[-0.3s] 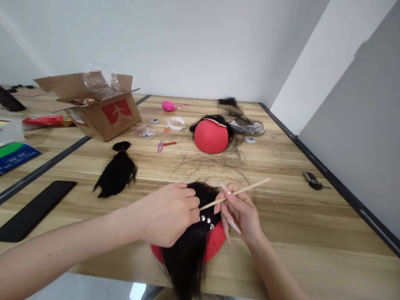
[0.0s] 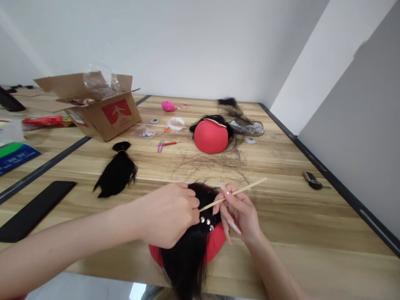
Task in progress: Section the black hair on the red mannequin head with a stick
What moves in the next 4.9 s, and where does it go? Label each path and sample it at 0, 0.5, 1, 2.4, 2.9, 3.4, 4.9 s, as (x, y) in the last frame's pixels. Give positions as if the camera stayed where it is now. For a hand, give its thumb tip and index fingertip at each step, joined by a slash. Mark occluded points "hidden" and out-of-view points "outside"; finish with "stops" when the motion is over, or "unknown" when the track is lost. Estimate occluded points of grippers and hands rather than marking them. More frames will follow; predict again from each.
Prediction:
left hand: (186, 228)/(184, 227) (180, 237)/(181, 236) (185, 248)/(173, 259) (206, 250)/(204, 272) (200, 246)/(204, 269) (202, 247)/(202, 269) (194, 257)/(190, 282)
right hand: (224, 191)/(227, 203) (223, 191)/(224, 203) (222, 190)/(222, 203) (223, 192)/(217, 200) (221, 195)/(215, 207) stops

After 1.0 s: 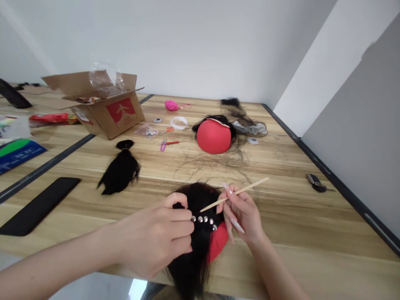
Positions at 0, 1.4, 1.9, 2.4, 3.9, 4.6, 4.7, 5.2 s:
left hand: (189, 246)/(177, 256) (210, 249)/(207, 270) (204, 245)/(208, 267) (206, 245)/(206, 268) (198, 255)/(194, 279) (198, 251)/(201, 274) (200, 250)/(199, 274) (198, 247)/(194, 277)
right hand: (226, 190)/(225, 203) (227, 191)/(221, 199) (225, 194)/(219, 206) (225, 195)/(218, 202) (232, 189)/(220, 204) (233, 184)/(219, 201) stops

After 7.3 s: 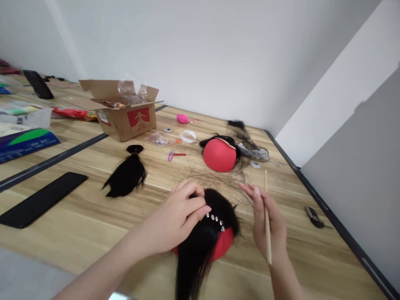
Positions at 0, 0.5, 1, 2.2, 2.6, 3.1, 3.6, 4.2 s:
thin wooden stick: (267, 217) (252, 197) (268, 193) (256, 187) (277, 184) (268, 175) (265, 170) (270, 171)
left hand: (206, 207)/(204, 220) (227, 181)/(229, 186) (216, 164)/(216, 175) (231, 175)/(234, 177) (226, 165)/(225, 172) (224, 165)/(223, 171) (223, 165)/(222, 172) (221, 161)/(219, 170)
right hand: (254, 196)/(243, 186) (235, 186)/(218, 172) (254, 180)/(240, 179) (233, 165)/(224, 172) (259, 165)/(249, 170) (250, 170)/(241, 161) (250, 167)/(240, 168) (256, 171)/(247, 173)

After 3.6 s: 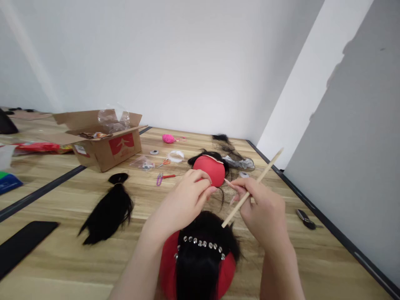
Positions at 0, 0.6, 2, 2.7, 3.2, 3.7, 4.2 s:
thin wooden stick: (252, 188) (257, 187) (236, 205) (222, 207) (236, 196) (237, 203) (236, 199)
thin strand of black hair: (220, 191) (218, 191) (192, 189) (205, 191) (203, 187) (203, 192) (213, 183)
left hand: (214, 189)/(214, 195) (211, 185)/(211, 193) (201, 165)/(194, 191) (210, 169)/(212, 191) (210, 167)/(206, 186) (214, 175)/(206, 193) (218, 176)/(205, 202)
right hand: (239, 187)/(230, 189) (245, 189)/(238, 191) (223, 204)/(212, 199) (207, 194)/(204, 201) (219, 195)/(217, 176) (219, 193)/(213, 173) (218, 189)/(216, 192)

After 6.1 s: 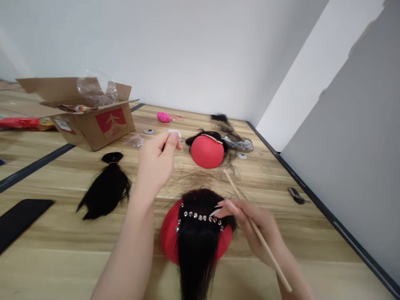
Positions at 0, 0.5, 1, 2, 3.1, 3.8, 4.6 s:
thin wooden stick: (256, 228) (233, 211) (233, 211) (232, 210) (226, 178) (233, 177) (231, 224)
thin strand of black hair: hidden (185, 142) (192, 141) (193, 141) (210, 185) (210, 191) hidden
left hand: (176, 134)/(178, 152) (184, 138)/(184, 156) (190, 140)/(189, 159) (194, 143)/(192, 160) (215, 200)/(189, 212) (201, 212)/(190, 203) (194, 213)/(171, 224)
right hand: (230, 212)/(217, 211) (216, 212)/(203, 204) (216, 218)/(204, 203) (215, 215)/(205, 201) (207, 192)/(212, 191) (216, 176)/(220, 168) (216, 215)/(202, 208)

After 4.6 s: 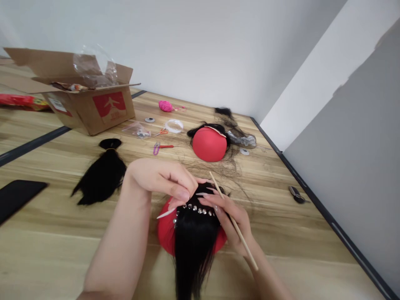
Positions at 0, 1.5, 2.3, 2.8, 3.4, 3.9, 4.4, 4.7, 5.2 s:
thin wooden stick: (233, 220) (254, 205) (265, 214) (264, 215) (265, 218) (266, 219) (265, 217) (267, 217) (256, 202)
left hand: (197, 206)/(170, 216) (214, 214)/(197, 205) (213, 210)/(195, 207) (211, 204)/(196, 197) (213, 201)/(196, 194) (214, 203)/(197, 198) (214, 203)/(196, 198) (215, 211)/(196, 208) (232, 185)/(207, 198)
right hand: (217, 209)/(203, 201) (247, 194)/(242, 209) (228, 205)/(226, 216) (228, 204)/(225, 213) (224, 206)/(224, 215) (223, 206)/(224, 216) (225, 205)/(223, 216) (223, 204)/(221, 215) (238, 194)/(220, 210)

